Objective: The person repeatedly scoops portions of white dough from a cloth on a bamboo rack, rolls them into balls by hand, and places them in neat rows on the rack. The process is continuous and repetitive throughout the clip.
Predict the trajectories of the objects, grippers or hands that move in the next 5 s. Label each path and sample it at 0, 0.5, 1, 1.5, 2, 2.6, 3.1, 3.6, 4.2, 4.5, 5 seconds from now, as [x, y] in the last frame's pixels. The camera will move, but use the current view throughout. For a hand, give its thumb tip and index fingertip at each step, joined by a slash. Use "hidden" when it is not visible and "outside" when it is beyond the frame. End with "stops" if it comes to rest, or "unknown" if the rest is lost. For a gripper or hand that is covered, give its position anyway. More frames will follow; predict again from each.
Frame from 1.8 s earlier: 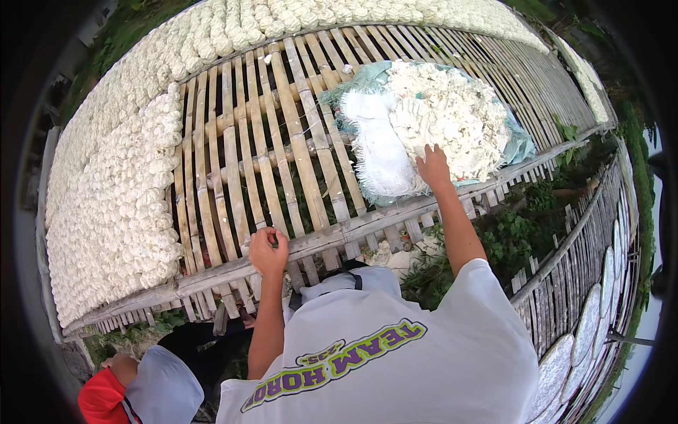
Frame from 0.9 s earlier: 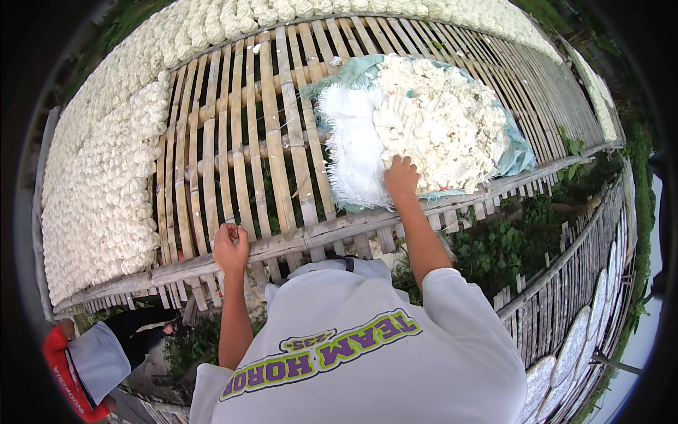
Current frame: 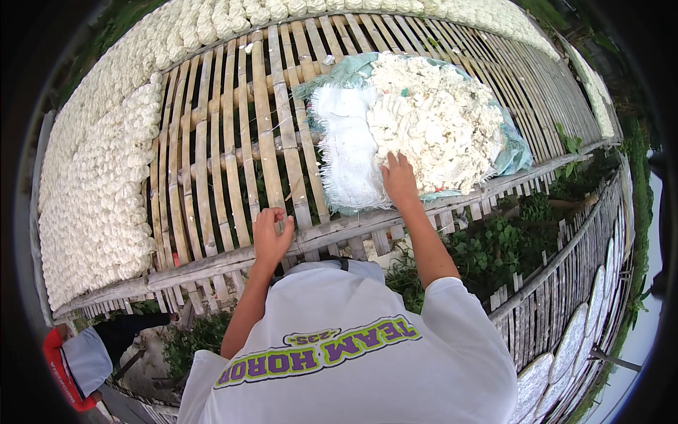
white dough ball: [392, 159] [382, 166] [321, 210] [306, 211] [318, 204] [304, 210] [302, 215] [300, 219] [302, 225] [300, 224] [297, 222]
left hand: [290, 220]/[282, 214] [291, 219]/[283, 213] [305, 173]/[338, 181] [280, 178]/[326, 179] [280, 173]/[322, 175] [283, 182]/[323, 177] [275, 183]/[321, 179] [266, 183]/[321, 183] [272, 178]/[323, 185] [268, 183]/[318, 182] [269, 187]/[314, 181]
right hand: [376, 171]/[388, 152] [376, 179]/[388, 155] [323, 225]/[329, 181] [291, 221]/[297, 180] [297, 200]/[302, 184] [289, 207]/[294, 193] [288, 218]/[290, 201] [285, 223]/[286, 210] [284, 230]/[283, 217] [281, 230]/[282, 219] [285, 220]/[286, 214]

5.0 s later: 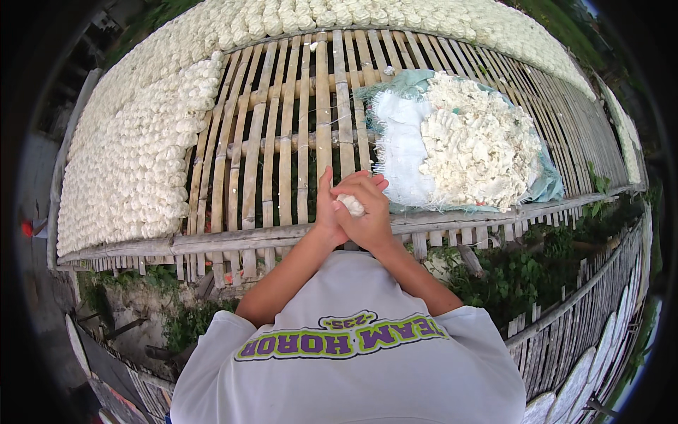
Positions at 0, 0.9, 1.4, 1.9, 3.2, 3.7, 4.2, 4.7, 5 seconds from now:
white dough ball: [351, 205] [343, 200] [344, 200] [347, 197] [339, 206] [345, 207] [339, 205] [337, 211] [346, 195]
left hand: [328, 168]/[372, 171] [316, 166]/[355, 163] [323, 164]/[361, 163] [327, 159]/[364, 165] [320, 169]/[359, 169] [322, 169]/[367, 171] [320, 163]/[368, 170] [317, 161]/[365, 167] [324, 168]/[350, 181]
right hand: [341, 199]/[344, 193] [329, 199]/[334, 185] [333, 197]/[339, 181] [334, 198]/[340, 182] [322, 208]/[330, 193] [326, 208]/[333, 195] [322, 206]/[326, 189] [322, 202]/[327, 197] [326, 190]/[331, 182]

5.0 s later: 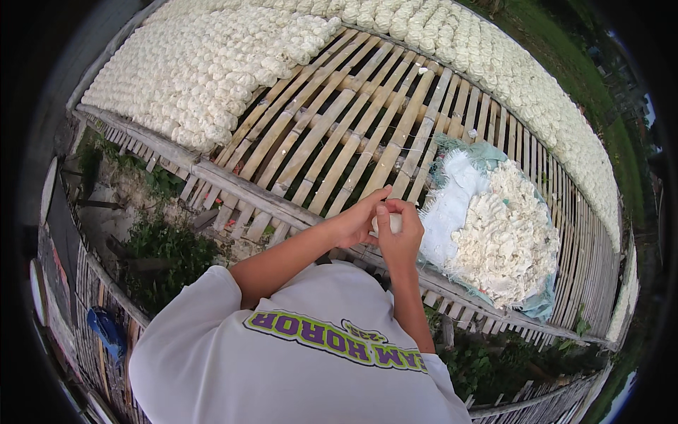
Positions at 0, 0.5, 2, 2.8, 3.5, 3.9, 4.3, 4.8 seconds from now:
white dough ball: [389, 223] [252, 144] hidden hidden hidden hidden hidden hidden
white dough ball: hidden hidden hidden hidden [459, 240] [455, 242] [473, 249] [397, 229]
left hand: [384, 188]/[396, 211] [264, 155]/[259, 139] [223, 156]/[200, 138] [373, 248]/[385, 226] [375, 248]/[384, 230] [374, 246]/[384, 229] [383, 238]/[388, 223] [405, 199]/[421, 214]
right hand: [378, 210]/[386, 205] [398, 228]/[399, 226] [400, 234]/[403, 231] [479, 233]/[488, 233] [453, 242]/[467, 238] [445, 246]/[457, 239] [490, 246]/[484, 242] [419, 225]/[420, 220]

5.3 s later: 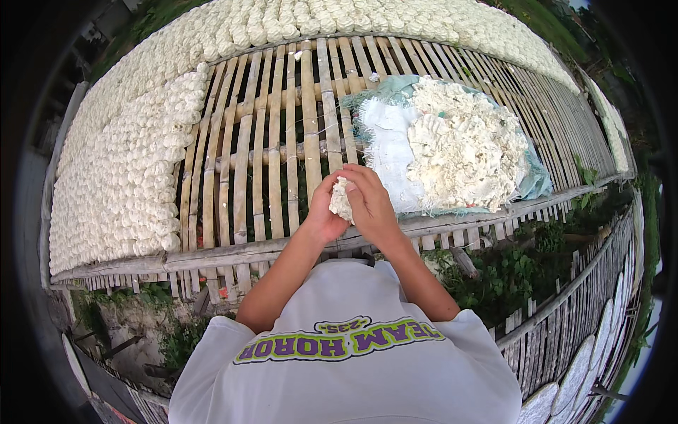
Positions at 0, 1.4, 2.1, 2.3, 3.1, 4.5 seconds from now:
white dough ball: [341, 199] [343, 210] [349, 211] [347, 214] [353, 205] [336, 204]
small white dough lump: hidden [427, 170] [435, 177] [435, 179] [382, 188] hidden
left hand: [338, 172]/[359, 172] [337, 190]/[345, 196] [342, 192]/[356, 194] [341, 193]/[355, 197] [347, 178]/[368, 180] [312, 174]/[349, 182]
right hand: [340, 189]/[343, 174] [407, 176]/[418, 160] [435, 167]/[441, 167] [432, 171]/[440, 168] [380, 186]/[382, 168] [321, 204]/[325, 186]

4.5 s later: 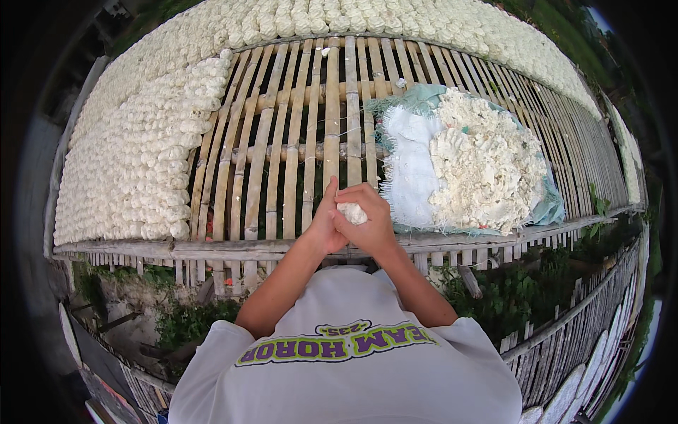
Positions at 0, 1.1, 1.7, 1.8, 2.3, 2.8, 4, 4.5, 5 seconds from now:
white dough ball: [352, 213] [356, 211] [357, 215] [354, 214] [359, 210] [344, 209] [350, 208] [337, 212] [336, 207]
left hand: [331, 179]/[367, 191] [351, 188]/[358, 191] [360, 197]/[358, 191] [357, 196]/[357, 191] [331, 174]/[375, 188] [325, 168]/[365, 178] [322, 178]/[362, 188] [307, 177]/[353, 185] [312, 178]/[351, 182]
right hand: [337, 212]/[343, 195] [361, 211]/[363, 193] [367, 215]/[367, 199] [368, 214]/[368, 198] [391, 196]/[393, 172] [343, 200]/[348, 181] [336, 199]/[338, 189] [332, 192]/[330, 184] [319, 209]/[317, 193]

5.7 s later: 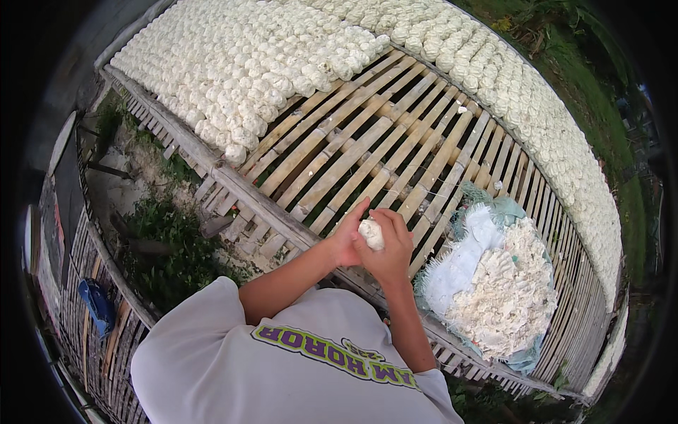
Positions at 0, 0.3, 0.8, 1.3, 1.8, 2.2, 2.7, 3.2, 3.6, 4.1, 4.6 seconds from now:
white dough ball: [371, 233] [357, 224] [297, 115] [286, 93] hidden hidden hidden hidden hidden hidden hidden
left hand: [369, 200]/[399, 223] [364, 194]/[373, 208] [310, 118]/[294, 110] [311, 99]/[289, 93] [306, 98]/[285, 91] [307, 109]/[289, 92] [305, 112]/[293, 94] [308, 108]/[297, 86] [313, 103]/[306, 86] [357, 240]/[363, 216] [358, 254]/[367, 236]
right hand: [356, 232]/[373, 213] [369, 206]/[375, 197] [382, 261]/[387, 258] [382, 266]/[386, 262] [381, 268]/[386, 262] [379, 268]/[385, 263] [379, 268]/[383, 263] [380, 269]/[385, 264] [381, 267]/[386, 262] [470, 288]/[476, 284] [467, 271]/[482, 271]

